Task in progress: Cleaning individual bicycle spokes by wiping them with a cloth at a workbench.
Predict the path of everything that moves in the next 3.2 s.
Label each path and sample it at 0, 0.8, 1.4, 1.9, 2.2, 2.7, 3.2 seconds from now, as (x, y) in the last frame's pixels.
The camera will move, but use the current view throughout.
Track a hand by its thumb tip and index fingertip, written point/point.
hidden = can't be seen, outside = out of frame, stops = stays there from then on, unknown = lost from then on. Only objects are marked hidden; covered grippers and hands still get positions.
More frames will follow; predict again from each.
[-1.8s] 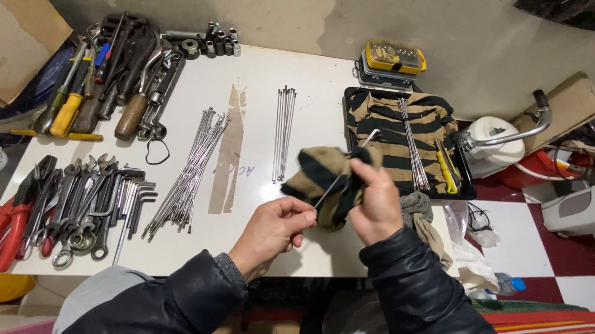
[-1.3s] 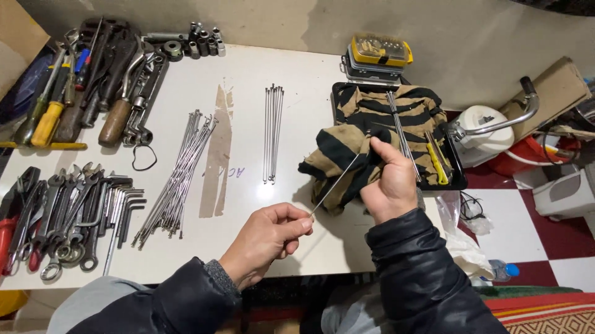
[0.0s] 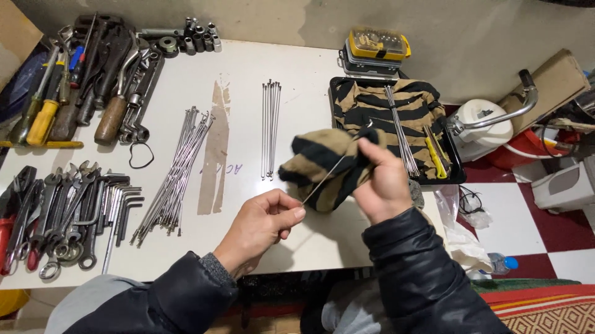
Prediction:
black and tan striped rag: (330, 167) (343, 165) (341, 167) (342, 172) (353, 162) (347, 165) (348, 165)
left hand: (304, 212)/(301, 209) (304, 218)/(303, 215) (300, 214)/(301, 216) (296, 213)/(300, 216) (297, 217)/(298, 217) stops
right hand: (366, 144)/(361, 137) (378, 137)/(371, 133) (371, 138)/(375, 135) (366, 143)/(363, 138) (368, 133)/(371, 128) (362, 139)/(367, 129) (363, 137)/(369, 131)

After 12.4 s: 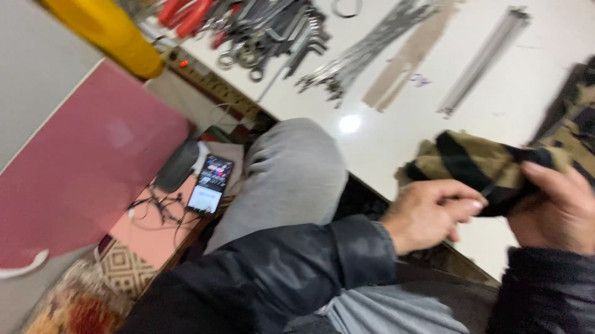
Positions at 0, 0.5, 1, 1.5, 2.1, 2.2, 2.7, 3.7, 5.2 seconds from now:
metal bicycle spoke: (493, 186) (548, 188) (561, 213) (530, 204) (522, 185) (521, 187) (510, 197) (506, 176) (510, 191)
black and tan striped rag: (479, 173) (531, 173) (575, 173) (530, 177) (509, 178) (507, 179) (531, 178) (484, 187) (497, 192)
left hand: (472, 207)/(480, 206) (482, 238)/(480, 235) (480, 254)/(479, 252) (461, 250)/(462, 242) (451, 232)/(454, 230) (447, 229)/(452, 229) (443, 236)/(442, 230) (449, 229)/(443, 219) (444, 235)/(447, 234)
right hand: (528, 172)/(524, 156) outside outside outside (575, 171)/(575, 164) (578, 171)/(578, 163) outside/(593, 159) (529, 175)/(529, 176) (550, 185)/(544, 183)

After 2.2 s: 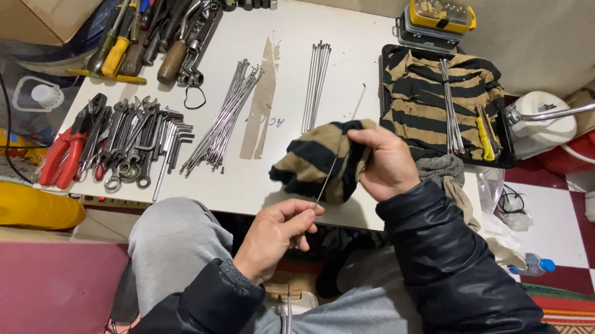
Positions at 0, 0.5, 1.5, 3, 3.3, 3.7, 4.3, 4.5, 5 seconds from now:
metal bicycle spoke: (336, 160) (337, 170) (327, 157) (334, 165) (349, 172) (332, 159) (344, 171) (331, 161) (341, 172)
black and tan striped rag: (324, 160) (339, 150) (318, 172) (322, 172) (347, 148) (319, 174) (346, 152) (319, 176) (346, 155)
left hand: (311, 215)/(321, 213) (316, 222)/(318, 217) (317, 214)/(314, 209) (317, 220)/(322, 219) (320, 229)/(328, 227) (314, 209)/(320, 205) (317, 220)/(326, 220) (311, 210)/(320, 211) (320, 222)/(320, 218)
right hand: (357, 132)/(351, 128) (372, 124)/(360, 121) (338, 149)/(338, 149) (348, 150)/(345, 150) (385, 125)/(382, 119) (333, 163)/(332, 140) (368, 136)/(365, 116) (336, 168)/(330, 139) (363, 138)/(365, 114)

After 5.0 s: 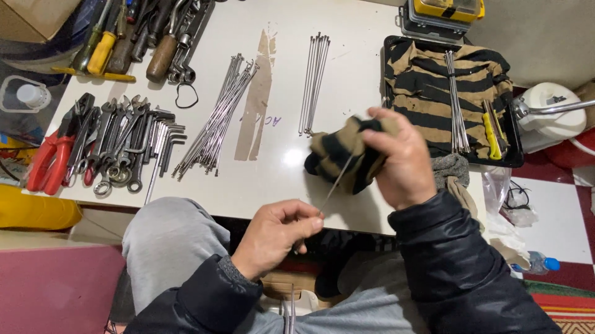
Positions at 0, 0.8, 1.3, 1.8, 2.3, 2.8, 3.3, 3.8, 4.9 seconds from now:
metal bicycle spoke: (343, 172) (339, 168) (355, 174) (333, 171) (336, 169) (354, 175) (337, 171) (340, 171) (356, 155)
black and tan striped rag: (348, 153) (332, 161) (359, 140) (329, 167) (326, 167) (358, 141) (325, 166) (331, 158) hidden
left hand: (321, 224)/(321, 219) (317, 217)/(321, 213) (320, 230)/(324, 224) (318, 221)/(315, 212) (318, 218)/(320, 213) (320, 227)/(326, 225) (315, 219)/(320, 215) (318, 222)/(324, 220) (324, 201)/(331, 198)
right hand: (366, 134)/(369, 108) (347, 147)/(352, 115) (399, 114)/(405, 94) (344, 153)/(350, 121) (343, 153)/(346, 121) (396, 116)/(402, 96) (347, 149)/(353, 119) (361, 141)/(357, 116) unknown

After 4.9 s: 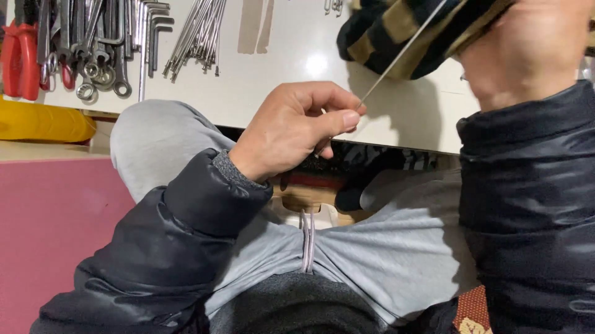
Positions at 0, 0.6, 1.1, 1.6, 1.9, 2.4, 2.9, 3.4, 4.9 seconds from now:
metal bicycle spoke: (404, 50) (408, 41) (375, 38) (322, 26) (269, 1) (260, 1) outside (280, 31) (367, 110)
black and tan striped rag: hidden (406, 16) (357, 67) (343, 100) (335, 95) (336, 110) (340, 113) (348, 106) (387, 46)
left hand: (354, 119)/(363, 115) (343, 123)/(359, 121) (342, 116)/(341, 120) (330, 52)/(339, 47) outside/(277, 12) outside outside (268, 55)/(273, 29) (356, 127)/(368, 129)

